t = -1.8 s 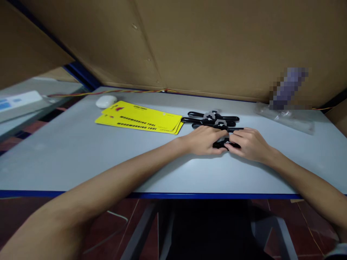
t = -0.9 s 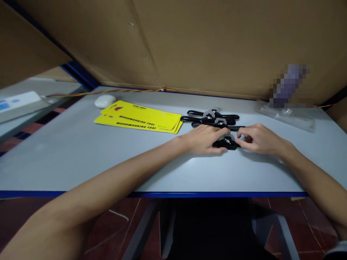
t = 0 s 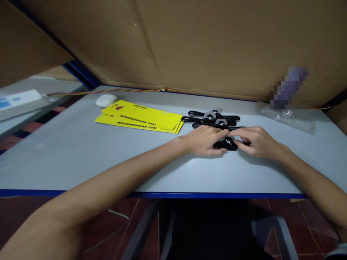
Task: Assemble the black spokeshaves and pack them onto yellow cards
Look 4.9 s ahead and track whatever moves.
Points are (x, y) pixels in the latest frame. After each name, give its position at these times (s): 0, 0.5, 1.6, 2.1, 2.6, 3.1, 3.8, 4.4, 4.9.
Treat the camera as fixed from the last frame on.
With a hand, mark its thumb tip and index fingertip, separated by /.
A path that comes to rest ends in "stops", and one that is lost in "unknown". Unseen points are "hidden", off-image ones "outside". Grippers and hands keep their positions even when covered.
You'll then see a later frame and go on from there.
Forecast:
left hand: (225, 150)/(225, 139) (224, 149)/(225, 140) (225, 148)/(222, 141) (225, 149)/(224, 140) (224, 150)/(222, 144) (226, 149)/(224, 143) (224, 145)/(223, 143) (223, 142)/(222, 141) (222, 141)/(220, 136)
right hand: (236, 140)/(229, 140) (234, 145)/(224, 145) (227, 140)/(231, 146) (235, 143)/(224, 143) (232, 146)/(221, 145) (230, 147)/(226, 144) (229, 147)/(229, 144) (228, 144)/(229, 142) (228, 143)/(226, 139)

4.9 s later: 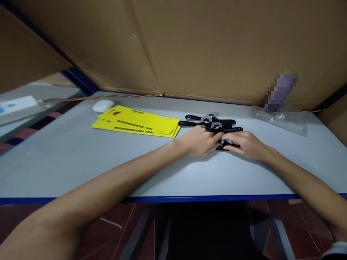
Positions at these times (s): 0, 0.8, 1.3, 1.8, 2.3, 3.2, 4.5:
black spokeshave: (222, 145) (216, 137) (215, 138) (216, 138) (219, 136) (226, 143) (229, 138)
small silver thumb screw: (222, 142) (217, 134) (216, 135) (216, 135) hidden hidden hidden
left hand: (219, 144)/(216, 139) (231, 165)/(226, 170) unknown
right hand: (224, 146)/(222, 142) (227, 139)/(234, 138) (231, 138)/(234, 136) (228, 141)/(229, 139) (227, 141)/(227, 139) (230, 148)/(233, 144) (235, 142)/(240, 141)

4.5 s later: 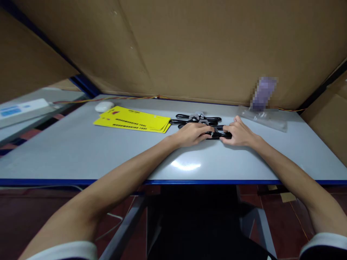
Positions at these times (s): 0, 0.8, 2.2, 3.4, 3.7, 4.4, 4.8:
left hand: (210, 136)/(213, 133) (213, 137)/(213, 134) (214, 136)/(215, 135) (215, 138)/(217, 136) (215, 139)/(215, 140) (215, 137)/(214, 138) (216, 133)/(215, 136)

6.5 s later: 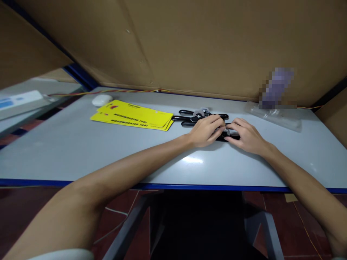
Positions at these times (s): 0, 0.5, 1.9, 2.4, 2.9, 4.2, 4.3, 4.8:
black spokeshave: (224, 136) (225, 137) (213, 136) stops
black spokeshave: (208, 123) (208, 123) (208, 123) (208, 123) (208, 123) (208, 123) (209, 124) (212, 130)
gray spokeshave blade: (229, 131) (234, 123) (242, 126) stops
small black blade cap: hidden (237, 119) (250, 121) stops
small silver thumb screw: hidden hidden hidden (231, 131) (246, 117) hidden hidden hidden
left hand: (223, 127)/(223, 130) (222, 126)/(222, 130) (226, 133)/(224, 136) (227, 132)/(228, 129) (225, 132)/(224, 133) (205, 131)/(209, 127) (206, 132)/(209, 129) (206, 134)/(211, 131)
right hand: (226, 137)/(225, 132) (239, 121)/(238, 118) (253, 117)/(252, 117) (233, 131)/(233, 134) (246, 119)/(244, 119) (233, 129)/(226, 129) (231, 131)/(223, 130) (228, 133)/(225, 133)

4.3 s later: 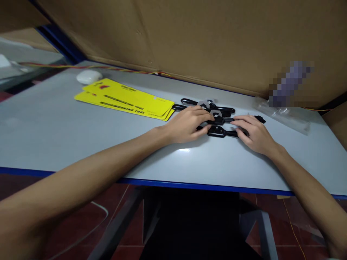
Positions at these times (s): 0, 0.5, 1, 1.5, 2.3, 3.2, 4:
black spokeshave: (217, 131) (218, 133) (216, 138) (214, 144) stops
black spokeshave: (216, 118) (219, 125) (220, 130) (222, 134) (222, 135) (222, 133) (222, 129)
left hand: (210, 127)/(214, 123) (210, 129)/(216, 126) (211, 129)/(220, 126) (211, 131)/(219, 131) (211, 133)/(219, 134) (213, 133)/(222, 126) (214, 128)/(210, 125)
right hand: (237, 128)/(229, 126) (234, 130)/(230, 129) (234, 132)/(229, 137) (230, 139)/(224, 137) (232, 137)/(234, 138) (225, 136)/(232, 140) (228, 131)/(230, 134)

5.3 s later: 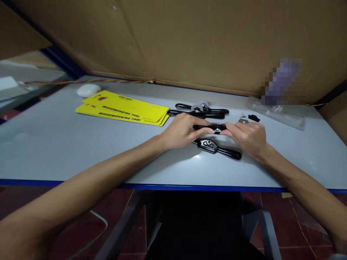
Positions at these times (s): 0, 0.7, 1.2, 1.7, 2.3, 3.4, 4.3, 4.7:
left hand: (213, 129)/(210, 130) (218, 132)/(199, 137) (215, 129)/(211, 124) (209, 126)/(210, 128) (210, 134)/(216, 121) (209, 134)/(213, 127) stops
right hand: (217, 130)/(228, 133) (215, 126)/(233, 134) (222, 125)/(230, 134) (222, 128)/(228, 135) (216, 132)/(220, 131) (222, 131)/(217, 138) (219, 136)/(215, 141) (220, 132)/(219, 136)

